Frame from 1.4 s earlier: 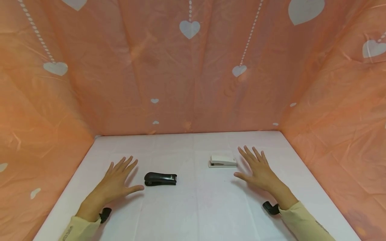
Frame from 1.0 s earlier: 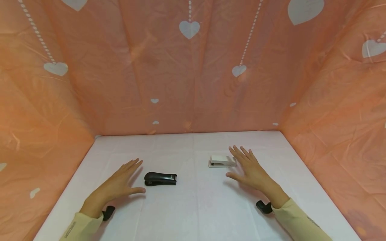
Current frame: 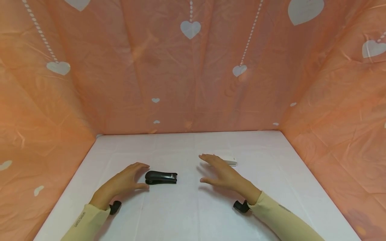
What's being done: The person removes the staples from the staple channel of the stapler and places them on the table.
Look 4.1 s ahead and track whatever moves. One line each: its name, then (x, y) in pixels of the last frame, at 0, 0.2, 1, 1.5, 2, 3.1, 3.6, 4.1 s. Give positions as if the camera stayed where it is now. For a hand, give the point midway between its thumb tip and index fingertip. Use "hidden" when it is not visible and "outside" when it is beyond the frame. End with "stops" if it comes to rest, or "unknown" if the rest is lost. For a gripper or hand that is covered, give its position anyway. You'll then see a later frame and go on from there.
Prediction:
right hand: (198, 169) (192, 170) (167, 175) (157, 177) (152, 178) stops

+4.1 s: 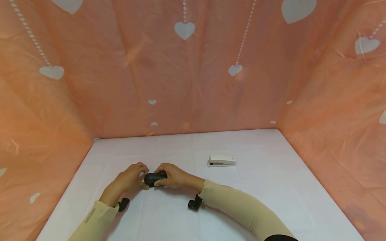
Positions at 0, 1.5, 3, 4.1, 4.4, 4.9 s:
black stapler: (158, 179) (163, 179) (168, 180) (166, 181) stops
right hand: (151, 181) (165, 173) (184, 175) (168, 173) (163, 175) (156, 178)

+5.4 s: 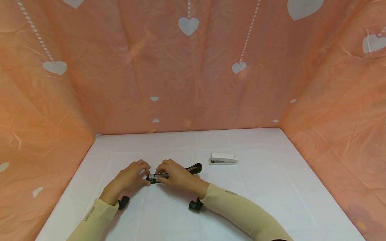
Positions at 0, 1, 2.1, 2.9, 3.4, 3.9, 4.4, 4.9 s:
strip of staples: (156, 176) (154, 176) (152, 173) (152, 172) (156, 174) (160, 186) (162, 194) (164, 194)
right hand: (154, 178) (152, 179) (150, 177) (150, 175) (154, 177) (158, 185) (161, 193) (162, 195)

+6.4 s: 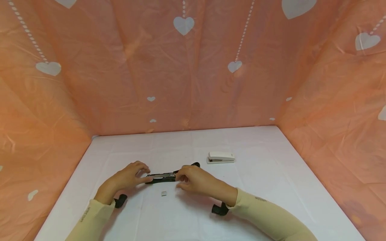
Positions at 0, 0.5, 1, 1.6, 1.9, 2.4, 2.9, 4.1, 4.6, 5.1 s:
left hand: (149, 177) (158, 162) (176, 155) (192, 151) (200, 151) (205, 155) (205, 158) (205, 161) stops
right hand: (175, 184) (194, 169) (211, 158) (215, 153) (215, 153) (213, 154) (211, 156) stops

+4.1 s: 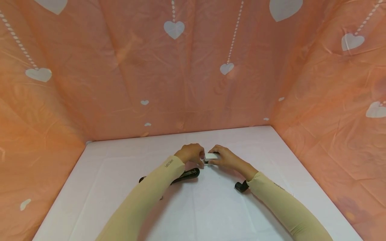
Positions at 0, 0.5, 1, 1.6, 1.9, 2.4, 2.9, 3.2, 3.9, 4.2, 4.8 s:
white stapler: (212, 158) (213, 158) (213, 158) (212, 158) (214, 157) (217, 158) (218, 159) (219, 159) (222, 159) stops
right hand: (207, 159) (207, 159) (207, 159) (207, 158) (209, 154) (214, 152) (220, 150) (223, 149) (236, 148) (240, 148) (240, 148)

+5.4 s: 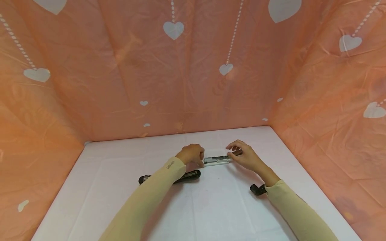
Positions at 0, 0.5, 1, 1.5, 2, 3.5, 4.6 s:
right hand: (225, 152) (216, 159) (212, 161) (211, 162) (211, 161) (210, 158) (215, 159)

